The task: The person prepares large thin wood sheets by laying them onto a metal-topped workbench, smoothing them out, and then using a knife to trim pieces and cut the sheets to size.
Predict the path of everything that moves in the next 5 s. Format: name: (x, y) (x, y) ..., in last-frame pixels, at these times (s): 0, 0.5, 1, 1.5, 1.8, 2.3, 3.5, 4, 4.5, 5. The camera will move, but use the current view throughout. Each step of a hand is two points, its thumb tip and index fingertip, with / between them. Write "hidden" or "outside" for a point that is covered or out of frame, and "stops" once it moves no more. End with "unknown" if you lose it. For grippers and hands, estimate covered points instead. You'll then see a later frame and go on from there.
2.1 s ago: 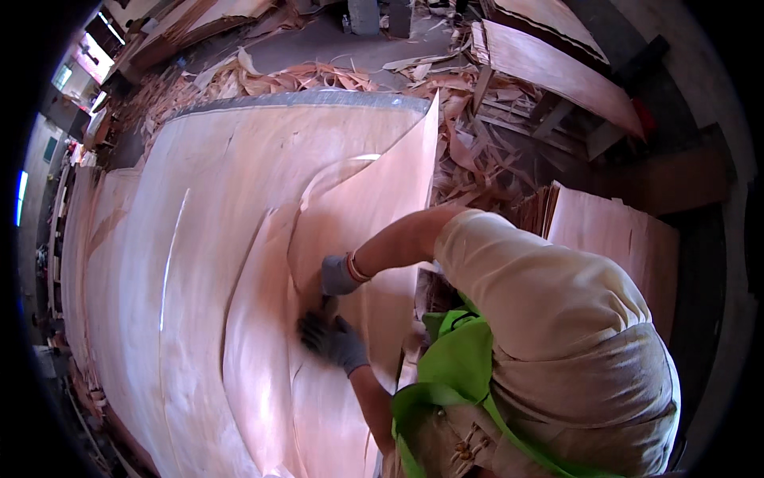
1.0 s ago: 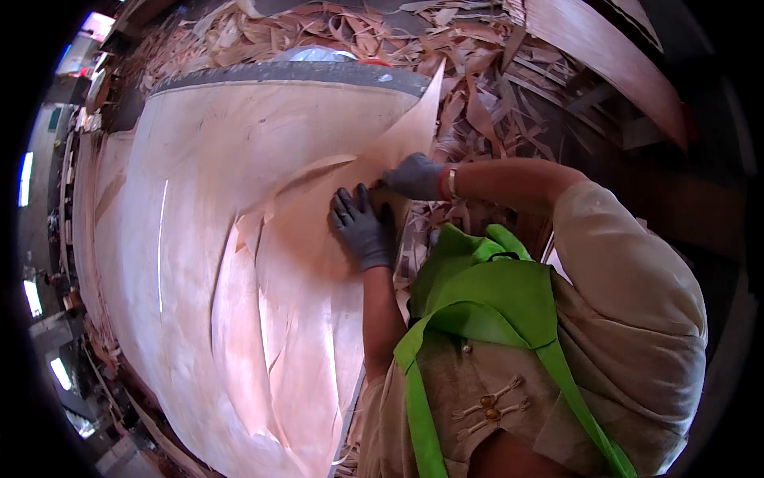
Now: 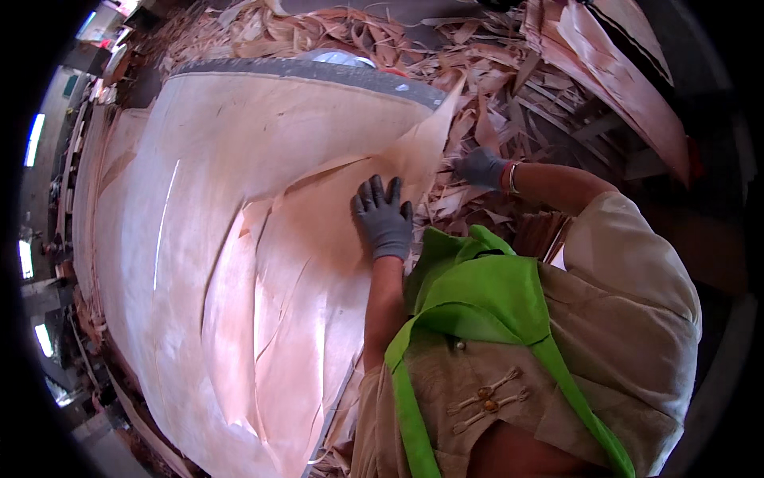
small dark knife: (457, 167) (451, 134) (440, 147) (441, 162) (438, 164) (431, 156) (418, 158) (381, 252) (341, 271) (340, 275)
large tapered veneer sheet: (316, 299) (316, 299) (310, 290) (311, 294) (311, 295) (313, 291) (324, 307) (329, 328) (323, 337) (319, 340)
long curved veneer strip: (230, 317) (230, 317) (230, 317) (230, 317) (230, 317) (230, 317) (230, 317) (230, 317) (251, 304) (155, 353)
narrow curled veneer strip: (313, 177) (313, 177) (318, 169) (311, 167) (312, 163) (313, 156) (283, 143) (283, 143) (287, 135) (214, 234)
pointed veneer offcut: (382, 167) (382, 167) (381, 168) (382, 164) (382, 165) (376, 167) (355, 169) (329, 199) stops
left hand: (409, 205)/(398, 180) (407, 205)/(396, 180) (408, 204)/(396, 179) (409, 203)/(381, 176) (409, 202)/(380, 176) (409, 202)/(379, 178) (413, 198)/(379, 176) (296, 317)/(264, 319) (233, 347)/(220, 344) (152, 397)/(153, 401)
right hand: (473, 171)/(469, 165) (438, 142)/(443, 149) (425, 156)/(431, 161) (422, 166)/(425, 169) (421, 165)/(420, 168) (418, 159)/(421, 168) (406, 145)/(405, 145) (378, 247)/(378, 247) (344, 266)/(342, 260) (343, 268)/(338, 263)

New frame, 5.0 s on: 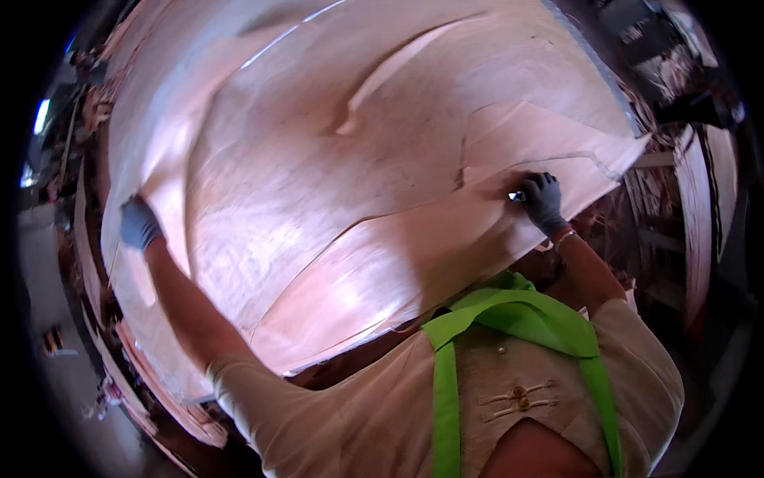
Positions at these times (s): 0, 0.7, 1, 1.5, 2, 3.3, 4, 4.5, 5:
small dark knife: (518, 196) (505, 197) (500, 197) (503, 184) (591, 209) hidden (626, 2) (640, 17) (634, 30)
large tapered veneer sheet: (406, 257) (406, 257) (406, 257) (423, 217) (483, 220) (502, 222) stops
long curved veneer strip: (179, 137) (222, 178) stops
narrow curled veneer strip: (394, 62) (412, 43) stops
pointed veneer offcut: (537, 134) (559, 142) (567, 135) (228, 345) hidden hidden hidden hidden hidden
white paper tape strip: hidden hidden hidden hidden hidden hidden (637, 55) (646, 27) (640, 39)
left hand: (142, 185)/(139, 192) (487, 135)/(475, 109) (491, 134)/(487, 124) (309, 342)/(295, 340) (451, 317)/(443, 306) (587, 72)/(584, 71) (650, 136)/(644, 127) (648, 31)/(641, 25) (640, 45)/(637, 42)
right hand: (525, 193)/(528, 186) (518, 195)/(520, 190) (513, 195)/(512, 189) (515, 189)/(514, 182) (591, 218)/(587, 207) (674, 159)/(672, 159) (624, 5)/(624, 11) (645, 21)/(642, 23) (643, 36)/(637, 35)

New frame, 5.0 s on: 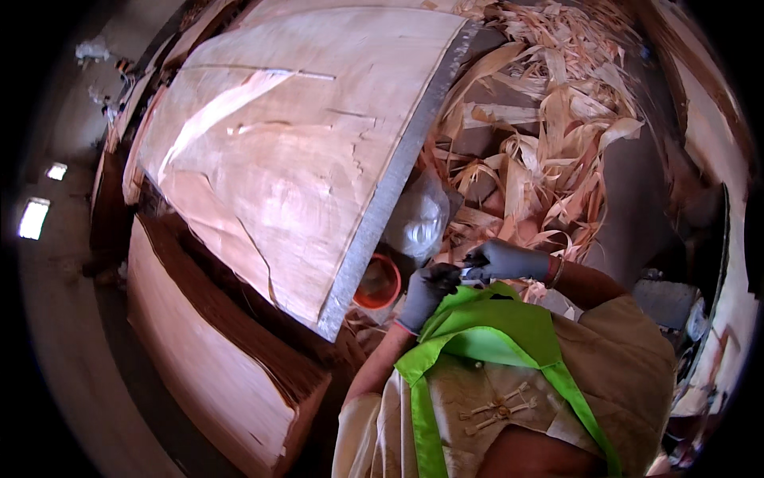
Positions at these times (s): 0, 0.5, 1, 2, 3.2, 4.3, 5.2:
small dark knife: (473, 261) hidden hidden hidden (457, 123) (370, 163) (391, 149)
white paper tape strip: (468, 275) (463, 177) (426, 242) (370, 366) (451, 122) (372, 174) (391, 163)
left hand: (450, 277)/(454, 273) (375, 285)/(365, 287) (373, 278)/(367, 278) (337, 445)/(337, 447) (447, 126)/(442, 122) (364, 196)/(347, 194) (353, 206)/(339, 201)
right hand: (472, 276)/(476, 270) (424, 206)/(424, 207) (389, 273)/(386, 273) (380, 271)/(384, 274) (456, 128)/(452, 130) (373, 172)/(379, 173) (396, 161)/(402, 162)

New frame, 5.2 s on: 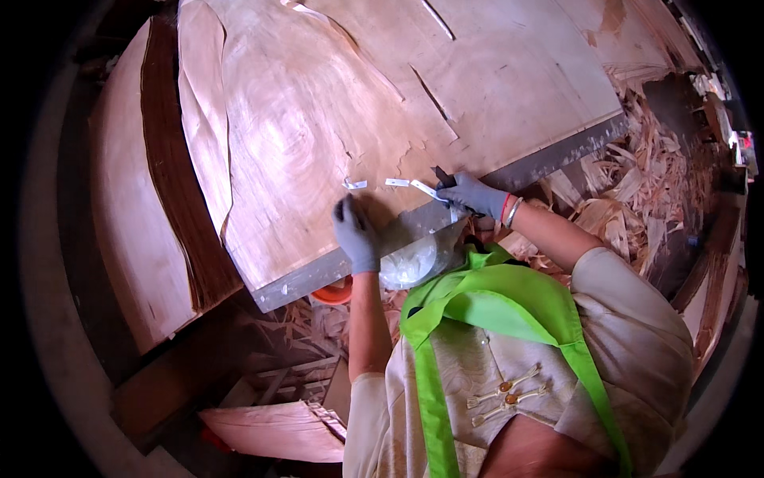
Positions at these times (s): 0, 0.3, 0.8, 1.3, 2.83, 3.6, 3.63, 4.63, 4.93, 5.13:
small dark knife: (443, 177) (442, 177) (420, 149) (467, 165) (479, 97) (479, 95) (481, 95) (455, 79) (423, 90) (426, 87)
white paper tape strip: (430, 191) (430, 193) (431, 182) (459, 181) (478, 134) (476, 139) (477, 139) (471, 133) (459, 140) (461, 138)
small veneer sliver: (434, 102) (434, 102) (434, 102) (434, 102) (415, 99) (427, 110) (429, 109) (447, 85) (440, 78) (440, 78)
left hand: (358, 208)/(347, 192) (350, 191)/(341, 190) (385, 183)/(375, 161) (413, 159)/(410, 147) (402, 100)/(399, 95) (412, 72)/(414, 76) (412, 70)/(414, 74) (434, 121)/(440, 127) (438, 121)/(444, 128) (418, 145)/(416, 144)
right hand: (437, 194)/(442, 200) (437, 196)/(441, 201) (419, 165)/(426, 171) (459, 178)/(463, 182) (469, 105)/(462, 113) (467, 104)/(460, 112) (469, 104)/(461, 112) (449, 90)/(449, 96) (427, 105)/(434, 108) (430, 105)/(437, 108)

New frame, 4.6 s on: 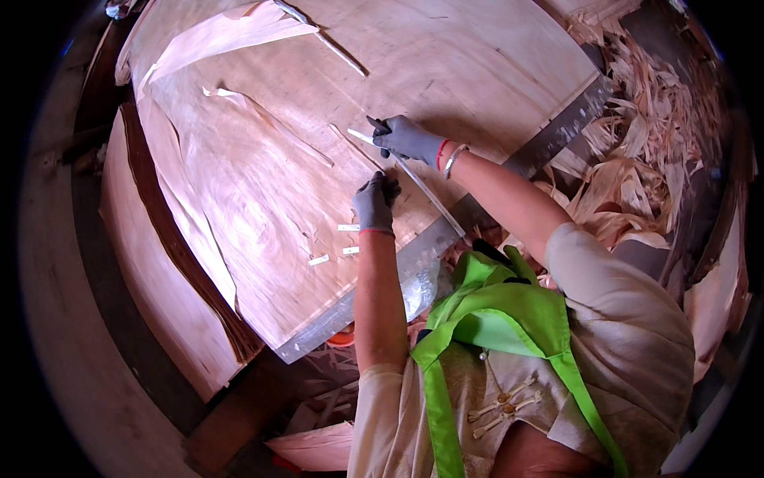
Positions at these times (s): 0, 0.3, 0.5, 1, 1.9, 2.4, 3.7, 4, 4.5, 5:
small dark knife: (377, 124) (353, 146) (354, 144) (360, 136) (384, 131) (423, 133) (388, 177) (418, 196) (463, 279) (411, 355)
white paper tape strip: (412, 177) (405, 184) (405, 183) (411, 184) (426, 180) (451, 181) (417, 215) (425, 226) (449, 286) (401, 366)
small veneer sliver: (358, 151) (341, 154) (341, 154) (341, 154) (341, 154) (341, 154) (341, 154) (341, 154) hidden hidden
left hand: (376, 171)/(385, 174) (378, 173)/(387, 176) (362, 209)/(362, 206) (376, 193)/(373, 176) (371, 176)/(371, 157) (404, 180)/(402, 153) (378, 227)/(359, 203) (387, 219)/(381, 198) (365, 245)/(353, 223) (390, 356)/(379, 343)
right hand: (374, 140)/(378, 145) (361, 160)/(371, 159) (363, 161)/(372, 160) (366, 156)/(371, 157) (387, 154)/(397, 154) (420, 156)/(432, 158) (384, 199)/(395, 201) (413, 216)/(419, 219) (461, 292)/(463, 292) (413, 365)/(416, 361)

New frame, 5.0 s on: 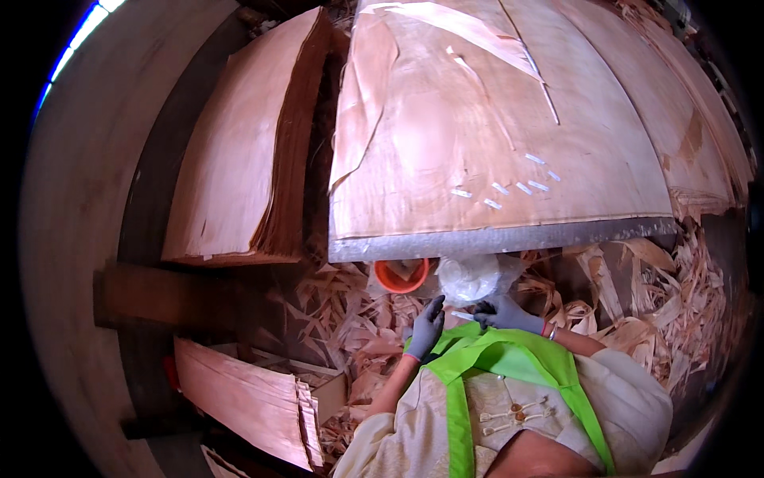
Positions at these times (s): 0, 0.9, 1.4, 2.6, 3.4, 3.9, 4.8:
small dark knife: (481, 308) (293, 260) (318, 200) (346, 196) (373, 178) (359, 133) (334, 98)
white paper tape strip: (463, 315) (279, 265) (309, 193) (354, 186) (352, 169) (355, 125) (369, 95)
left hand: (441, 314)/(440, 297) (277, 261)/(281, 251) (299, 183)/(306, 162) (355, 170)/(357, 186) (374, 155)/(382, 164) (366, 122)/(382, 109) (368, 98)/(377, 99)
right hand: (476, 318)/(479, 318) (285, 269)/(292, 266) (306, 201)/(310, 211) (344, 186)/(345, 188) (370, 167)/(367, 169) (351, 128)/(353, 130) (333, 94)/(335, 96)

